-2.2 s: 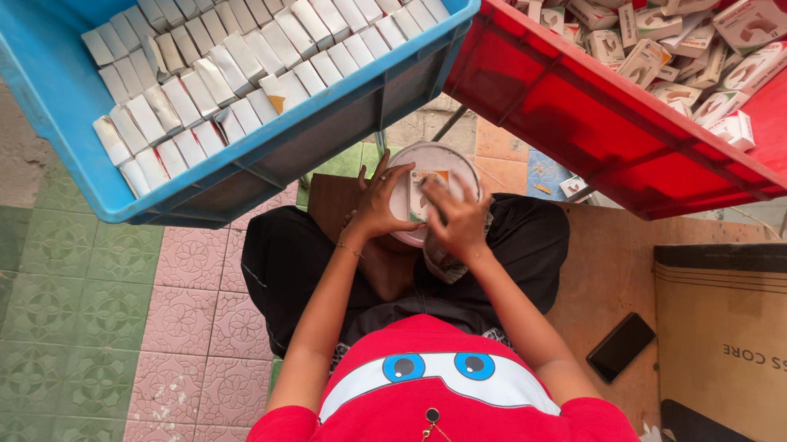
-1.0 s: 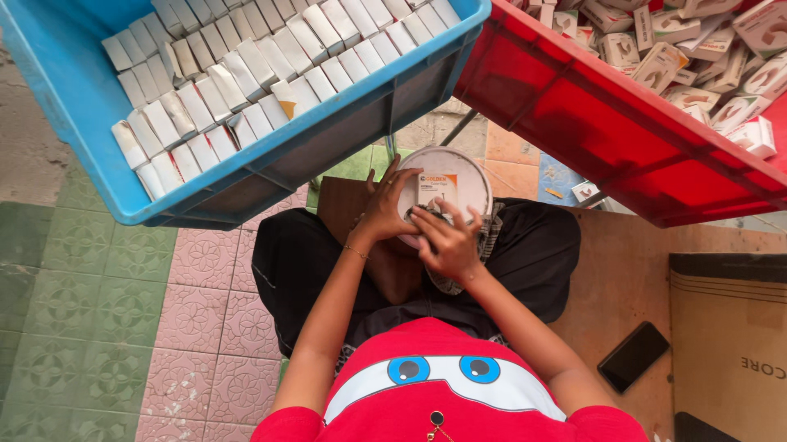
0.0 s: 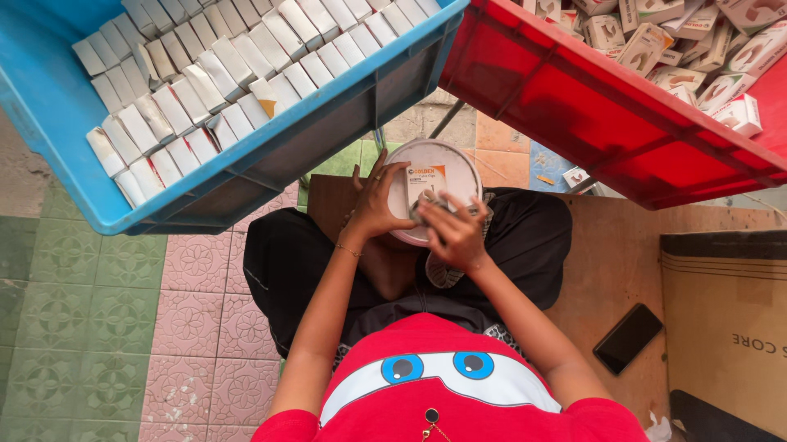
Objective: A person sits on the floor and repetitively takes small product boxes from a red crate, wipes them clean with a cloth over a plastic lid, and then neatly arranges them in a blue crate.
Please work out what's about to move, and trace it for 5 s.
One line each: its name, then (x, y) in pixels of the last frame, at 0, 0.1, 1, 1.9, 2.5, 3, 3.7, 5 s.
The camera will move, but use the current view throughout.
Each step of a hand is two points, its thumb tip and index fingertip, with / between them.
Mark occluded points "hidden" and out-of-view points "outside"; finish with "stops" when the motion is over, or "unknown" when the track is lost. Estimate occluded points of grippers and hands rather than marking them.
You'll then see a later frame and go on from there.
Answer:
dark checkered cloth: (445, 258) (449, 253) (449, 248) (449, 250) (446, 246) (454, 248) (453, 249) (463, 253)
left hand: (416, 226)/(408, 165) (419, 227)/(409, 165) (418, 226)/(408, 165) (418, 226)/(409, 165) (418, 226)/(409, 165) (418, 226)/(409, 164) (415, 224)/(408, 164) (449, 224)/(447, 157)
right hand: (429, 229)/(418, 208) (439, 217)/(430, 198) (421, 208)/(419, 179) (428, 205)/(422, 182) (427, 206)/(422, 184) (427, 215)/(419, 200) (421, 207)/(414, 184) (458, 215)/(459, 208)

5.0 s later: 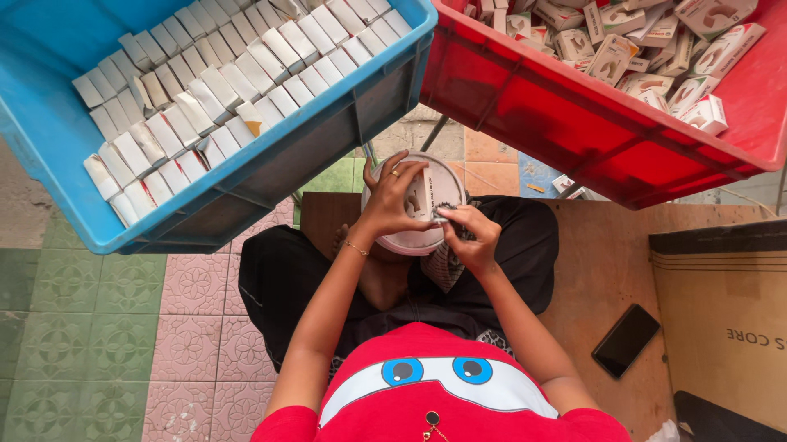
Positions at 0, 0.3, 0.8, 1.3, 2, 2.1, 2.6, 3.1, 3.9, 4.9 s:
left hand: (433, 230)/(426, 166) (419, 233)/(413, 171) stops
right hand: (438, 219)/(438, 213) (416, 227)/(406, 202) (418, 228)/(400, 217) (417, 233)/(402, 202) (423, 237)/(402, 221) (427, 223)/(406, 207) (418, 224)/(402, 208) (423, 212)/(406, 194) (414, 236)/(396, 217) (424, 230)/(396, 224)

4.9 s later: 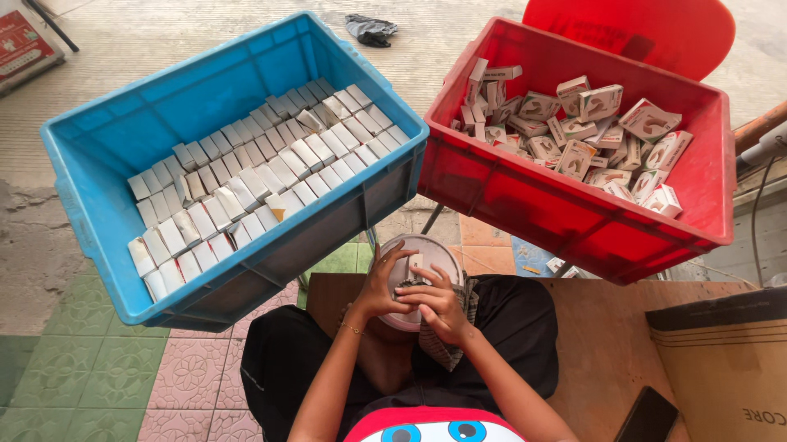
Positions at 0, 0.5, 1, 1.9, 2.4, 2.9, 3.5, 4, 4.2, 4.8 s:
small white printed product box: (412, 273) (415, 280) (412, 282) (401, 277) (412, 281) (411, 279) (409, 283) (411, 282) (415, 281) (337, 197)
dark checkered cloth: (448, 336) (441, 330) (442, 333) (455, 314) (453, 323) (451, 305) (441, 322) (432, 287) stops
left hand: (418, 310)/(415, 255) (421, 309)/(415, 255) (420, 313)/(415, 253) (399, 310)/(396, 251) (412, 314)/(399, 258) (409, 312)/(405, 258) (413, 316)/(399, 259) (406, 287)/(386, 264) (403, 283)/(392, 267) (354, 255)/(306, 192)
right hand: (424, 303)/(398, 298) (429, 281)/(407, 271) (421, 285)/(406, 266) (406, 325)/(397, 293) (406, 309)/(403, 280) (387, 317)/(390, 281) (422, 274)/(423, 255) (430, 279)/(433, 260) (432, 272)/(438, 258) (362, 227)/(370, 178)

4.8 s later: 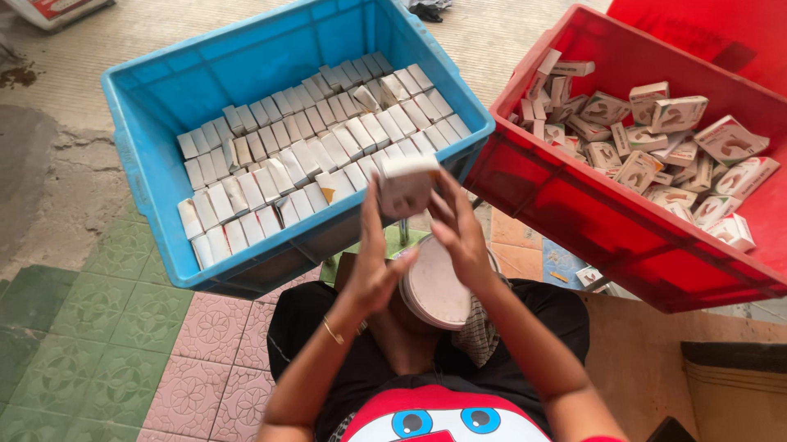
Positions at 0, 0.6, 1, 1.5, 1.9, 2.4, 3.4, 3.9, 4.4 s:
small white printed product box: (407, 187) (332, 79) (361, 94) (365, 91) (366, 94) (366, 95) hidden hidden hidden
left hand: (421, 252)/(374, 177) (350, 95)/(317, 66) (375, 114)/(358, 82) (377, 109)/(360, 86) (377, 100)/(357, 96) (375, 92)/(348, 91) (569, 109)/(565, 100) (667, 158)/(624, 145) (653, 160)/(631, 154)
right hand: (430, 222)/(440, 169) (343, 60)/(343, 72) (355, 80)/(359, 91) (358, 87)/(360, 80) (383, 88)/(366, 89) (376, 81)/(366, 78) (611, 118)/(597, 114) (643, 155)/(638, 160) (624, 159)/(629, 172)

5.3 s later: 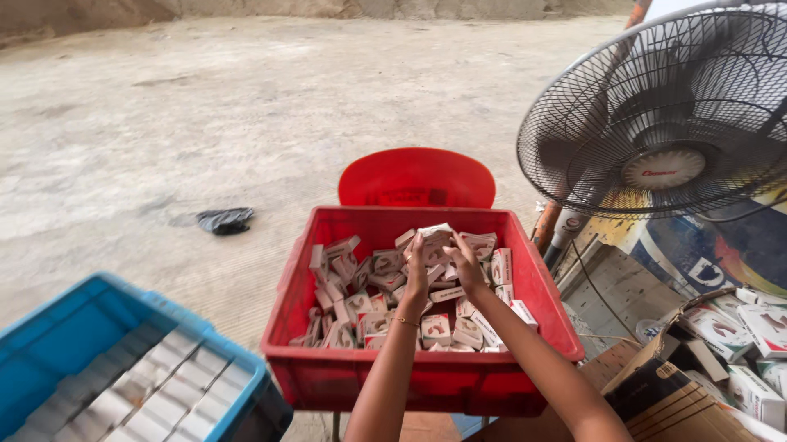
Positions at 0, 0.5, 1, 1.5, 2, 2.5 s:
small white printed product box: (437, 243) (339, 413) outside outside stops
left hand: (421, 225)/(418, 230) outside/(312, 404) outside outside outside outside
right hand: (443, 245)/(451, 230) (370, 439)/(368, 381) outside outside outside outside

